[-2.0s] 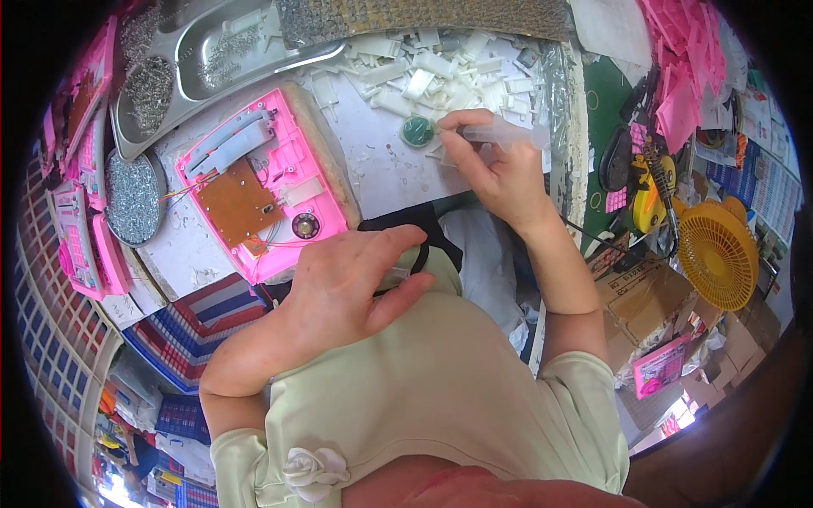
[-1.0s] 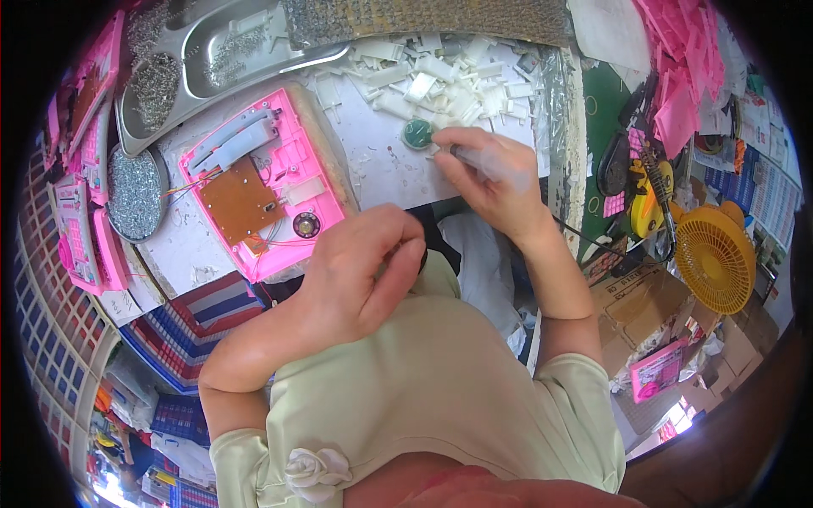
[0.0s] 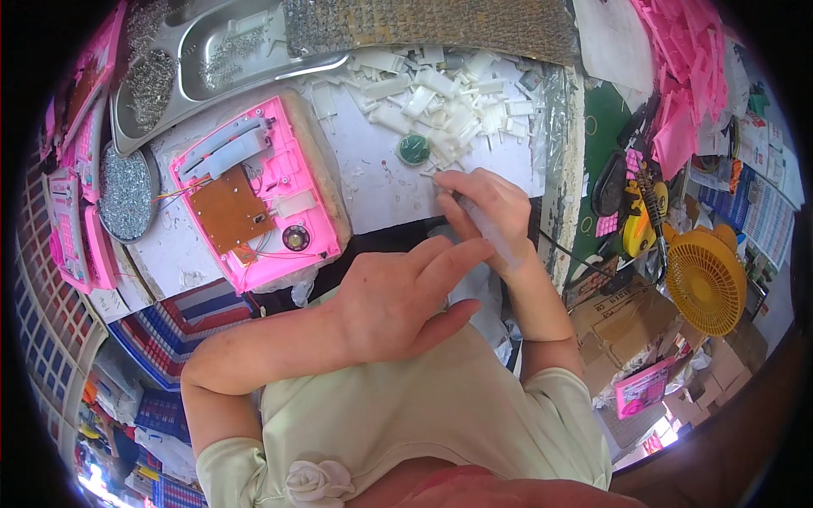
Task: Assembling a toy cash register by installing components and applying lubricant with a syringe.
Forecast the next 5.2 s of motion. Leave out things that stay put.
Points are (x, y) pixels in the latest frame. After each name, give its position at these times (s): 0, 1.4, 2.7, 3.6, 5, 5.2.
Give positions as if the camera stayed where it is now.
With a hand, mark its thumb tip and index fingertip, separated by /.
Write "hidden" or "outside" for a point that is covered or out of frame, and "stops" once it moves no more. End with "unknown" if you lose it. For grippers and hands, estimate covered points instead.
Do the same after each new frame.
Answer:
clear plastic syringe: (485, 226) (525, 165) (513, 160) (456, 234) stops
left hand: (458, 302)/(483, 246) (446, 294)/(469, 258) (446, 312)/(454, 284) (473, 289)/(478, 230) (470, 272)/(483, 240) (468, 271)/(482, 241)
right hand: (443, 196)/(446, 175) (462, 160)/(456, 145) (460, 152)/(458, 138) (425, 206)/(430, 177) (423, 214)/(430, 184) (424, 215)/(430, 183)

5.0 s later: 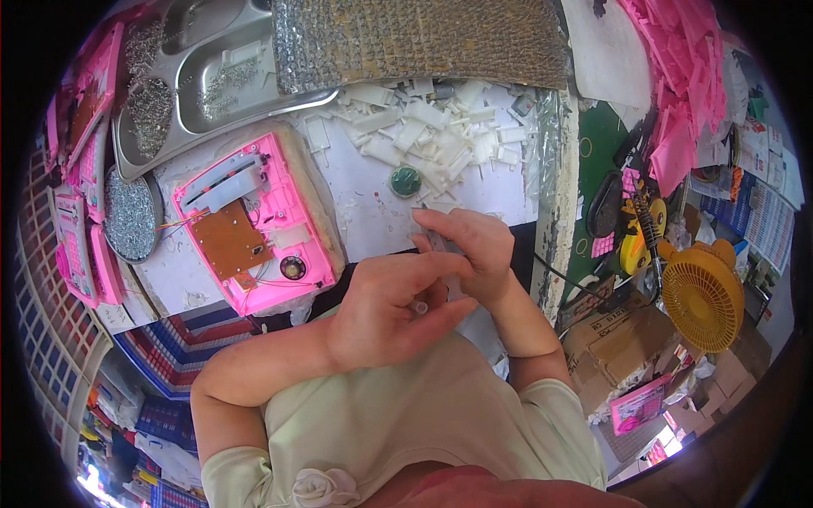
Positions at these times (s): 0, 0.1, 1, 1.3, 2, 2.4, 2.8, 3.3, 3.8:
clear plastic syringe: (445, 258) (444, 258) (477, 266) (486, 232) (482, 209) (493, 200) (486, 197) (486, 206) (481, 198)
small clear needle cap: (419, 307) (419, 308) (414, 326) (407, 326) (390, 326) (390, 322) (388, 324) (383, 329) (381, 330)
left hand: (458, 303)/(470, 272) (456, 301)/(469, 272) (447, 350)/(447, 237) (430, 340)/(443, 254) (419, 331)/(433, 275) (415, 318)/(431, 269) (413, 318)/(430, 271) (407, 320)/(427, 277) (407, 320)/(425, 279)
right hand: (415, 243)/(420, 216) (416, 244)/(420, 215) (436, 239)/(441, 215) (441, 216)/(450, 193) (434, 203)/(437, 188) (445, 198)/(442, 181) (434, 194)/(435, 181) (435, 201)/(441, 189) (436, 189)/(439, 172)

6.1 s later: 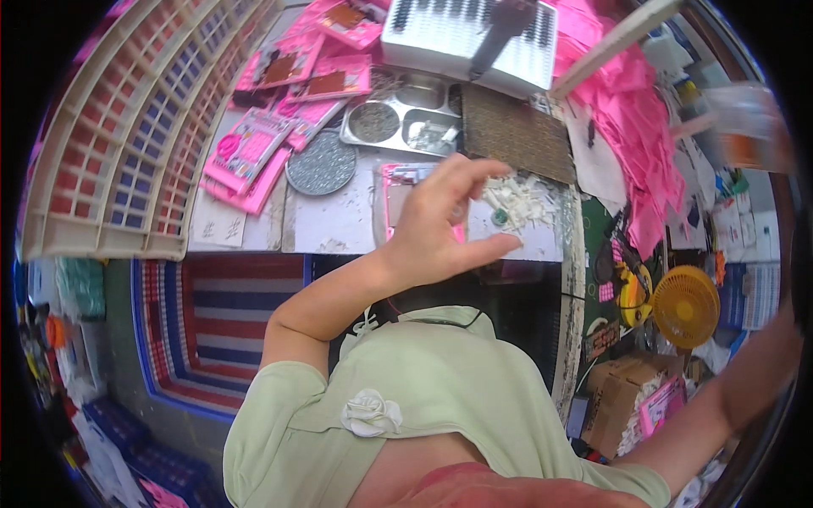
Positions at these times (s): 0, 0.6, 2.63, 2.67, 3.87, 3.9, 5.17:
clear jar with orange label: (746, 127) (318, 231) (331, 236) stops
left hand: (506, 246)/(502, 176) (345, 235)/(313, 204) (316, 209)/(311, 195) (316, 210)/(312, 197) (311, 221)/(313, 211) stops
right hand: (732, 154)/(738, 116) (307, 243)/(324, 203) (308, 204)/(296, 179) (307, 203)/(296, 177) (298, 212)/(301, 200) stops

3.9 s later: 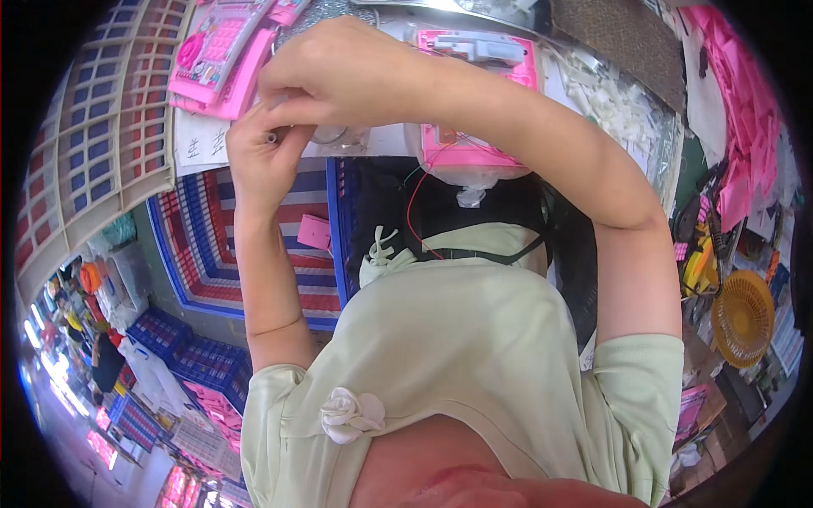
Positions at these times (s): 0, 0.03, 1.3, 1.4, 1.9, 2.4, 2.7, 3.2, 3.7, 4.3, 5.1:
small clear needle cap: (272, 137) (272, 137) hidden hidden (286, 140) stops
right hand: (277, 119)/(284, 97) (277, 118)/(283, 96) (281, 120)/(285, 101) (281, 119)/(285, 100) (281, 120)/(285, 102) (279, 121)/(285, 102) (280, 120)/(283, 102) (275, 123)/(283, 102) (268, 132)/(276, 101) (263, 136)/(270, 102) (262, 140)/(271, 102)

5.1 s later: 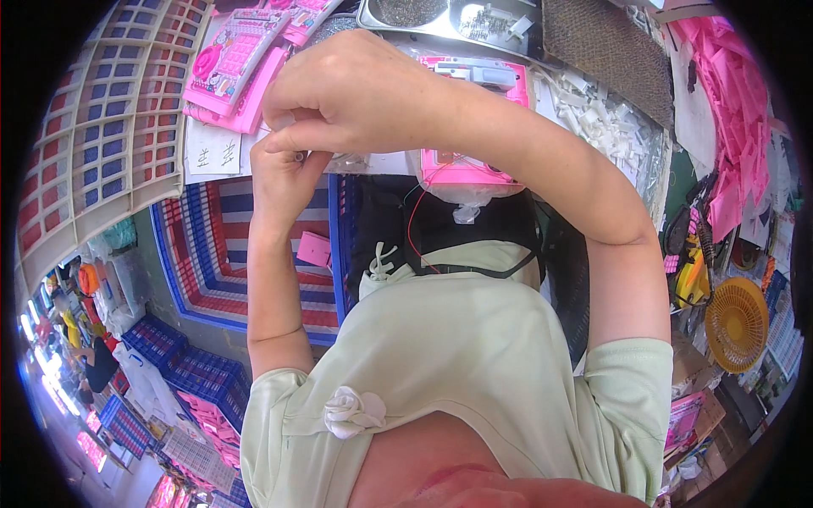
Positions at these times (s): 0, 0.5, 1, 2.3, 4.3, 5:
clear plastic syringe: hidden (289, 123) (601, 187) (588, 229) stops
small clear needle cap: (299, 157) hidden hidden (570, 198) hidden hidden
left hand: (328, 139)/(323, 133) (308, 145)/(289, 113) (524, 194)/(549, 193) (595, 199)/(586, 224) (576, 198)/(576, 211) (578, 200)/(577, 213)
right hand: (277, 154)/(286, 119) (285, 135)/(293, 105) (583, 261)/(623, 241) (577, 284)/(597, 209) (574, 283)/(583, 222) (574, 280)/(584, 223)

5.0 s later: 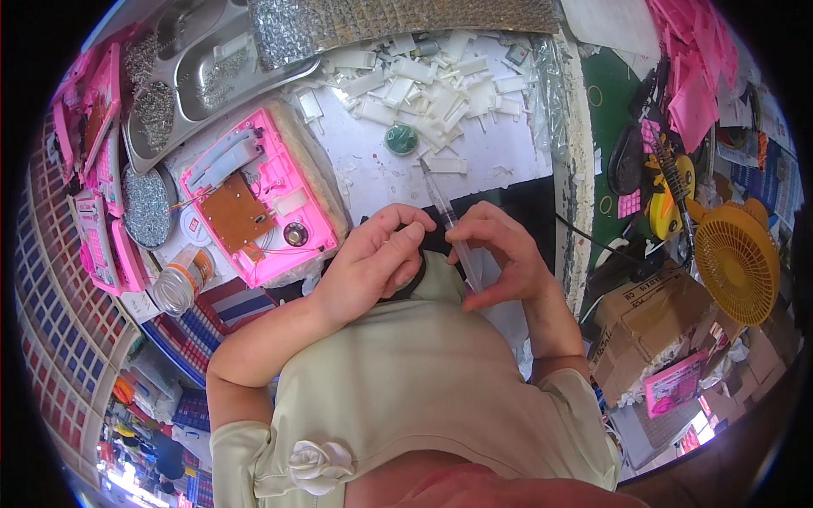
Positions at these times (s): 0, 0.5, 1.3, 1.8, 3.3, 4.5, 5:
clear plastic syringe: (455, 234) (454, 231) (454, 230) (454, 229) (515, 182) (500, 152) (496, 153)
right hand: (459, 307)/(449, 235) (458, 305)/(448, 235) (458, 301)/(448, 235) (458, 298)/(449, 233) (594, 221)/(515, 172) (584, 154)/(507, 135) (580, 155)/(506, 136)

